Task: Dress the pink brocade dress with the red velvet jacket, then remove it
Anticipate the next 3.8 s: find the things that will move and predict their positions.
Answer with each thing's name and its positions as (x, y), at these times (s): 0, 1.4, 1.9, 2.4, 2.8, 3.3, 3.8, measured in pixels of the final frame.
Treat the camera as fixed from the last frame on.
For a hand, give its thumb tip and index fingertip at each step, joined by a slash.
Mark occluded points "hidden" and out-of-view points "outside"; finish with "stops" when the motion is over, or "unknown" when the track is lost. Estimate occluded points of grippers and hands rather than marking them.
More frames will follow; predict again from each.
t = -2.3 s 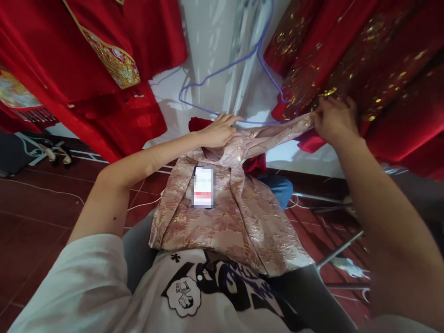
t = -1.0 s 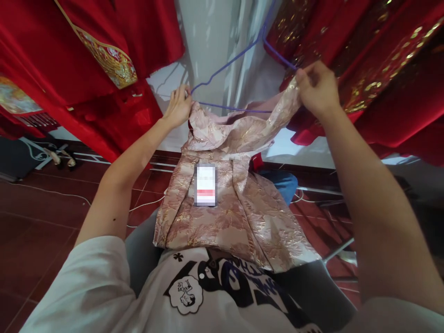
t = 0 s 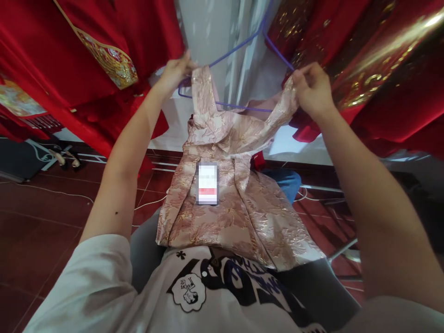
red velvet jacket: (257, 160) (181, 142) (184, 139) (179, 139) (171, 141) (172, 130) (195, 100)
left hand: (193, 43)/(196, 73) (190, 126)/(188, 124) (193, 150)/(195, 143) (183, 131)/(184, 124) (168, 126)/(174, 116) (183, 94)/(176, 102) (233, 20)/(225, 24)

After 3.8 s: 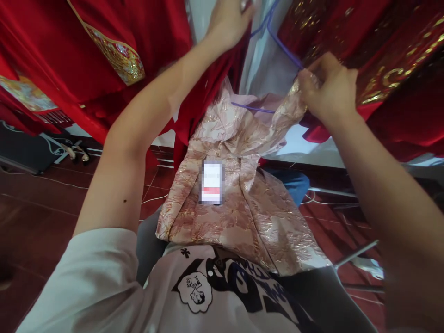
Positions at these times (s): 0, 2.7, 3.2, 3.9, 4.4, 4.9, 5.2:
pink brocade dress: (237, 180) (234, 200) stops
red velvet jacket: (201, 97) (251, 85) (256, 86) (252, 87) (242, 87) (243, 110) (241, 109)
purple clothes hanger: (258, 67) (263, 37) stops
left hand: (244, 12)/(235, 15) (224, 75)/(225, 71) (225, 78)/(228, 82) (225, 82)/(227, 82) (213, 74)/(217, 74) (246, 107)/(260, 87) (238, 110)/(249, 93)

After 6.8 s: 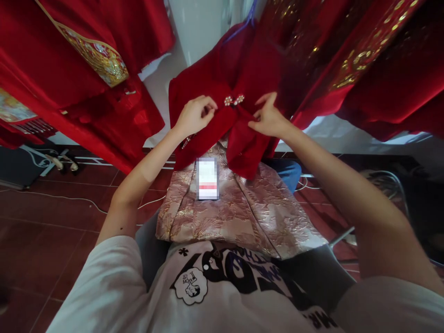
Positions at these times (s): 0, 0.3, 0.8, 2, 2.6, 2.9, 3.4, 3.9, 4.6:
left hand: (215, 112)/(216, 111) (202, 126)/(198, 119) (200, 130)/(203, 122) (200, 125)/(201, 124) (187, 147)/(189, 141) (192, 157)/(193, 147) (197, 157)/(198, 153) (201, 152)/(203, 150) (200, 156)/(202, 149)
right hand: (242, 121)/(250, 103) (254, 104)/(271, 83) (207, 128)/(212, 111) (201, 121)/(203, 109) (222, 154)/(221, 149) (222, 154)/(226, 151) (207, 154)/(214, 146) (207, 148)/(206, 144) (211, 146)/(211, 142)

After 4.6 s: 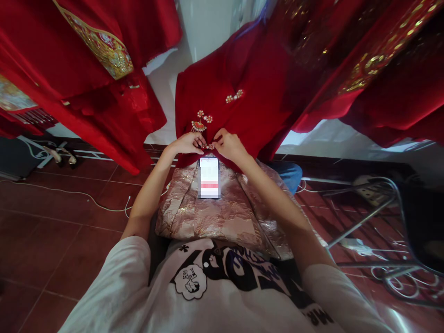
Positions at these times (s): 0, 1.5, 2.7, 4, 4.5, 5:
red velvet jacket: (232, 102) (237, 102) (240, 101) (246, 103) (242, 66) (244, 64)
left hand: (202, 154)/(204, 147) (209, 146)/(206, 146) (205, 111)/(208, 118) (228, 71)/(238, 71) (199, 78)/(212, 71) (198, 77)/(197, 67)
right hand: (214, 144)/(214, 140) (228, 131)/(230, 133) (230, 130)/(235, 133) (236, 57)/(236, 50) (274, 86)/(280, 78) unknown

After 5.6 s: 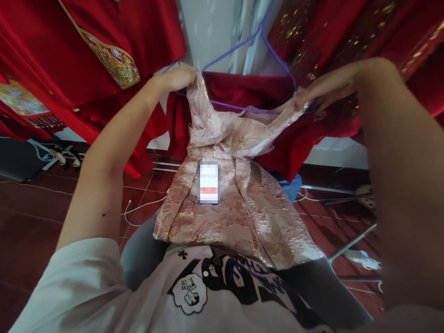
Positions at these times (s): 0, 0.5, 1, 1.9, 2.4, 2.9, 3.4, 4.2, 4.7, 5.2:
red velvet jacket: (243, 93) (197, 123) (197, 123) (197, 123) (197, 123) (197, 123) (197, 123) (197, 123) hidden hidden
right hand: (298, 74)/(291, 90) (310, 95)/(301, 96) (286, 135)/(282, 138) (323, 105)/(321, 103) (331, 108)/(329, 107) (307, 71)/(305, 65) (297, 71)/(292, 80) (296, 73)/(291, 83) (295, 73)/(294, 84) (293, 74)/(291, 86)

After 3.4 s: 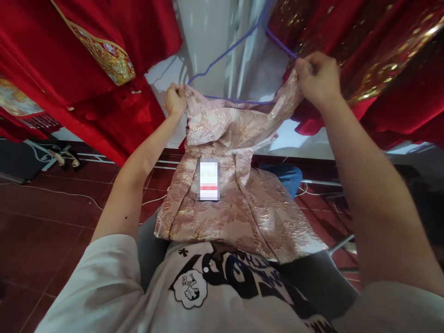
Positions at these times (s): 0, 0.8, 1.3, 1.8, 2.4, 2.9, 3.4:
red velvet jacket: (196, 120) (196, 120) hidden hidden (175, 137) (171, 125) (199, 100)
left hand: (178, 86)/(181, 91) (178, 56)/(193, 76) unknown
right hand: (296, 64)/(291, 73) (296, 66)/(291, 77) (294, 66)/(294, 77) (292, 67)/(290, 79) (292, 67)/(293, 77) (293, 69)/(292, 79) (288, 72)/(283, 79)

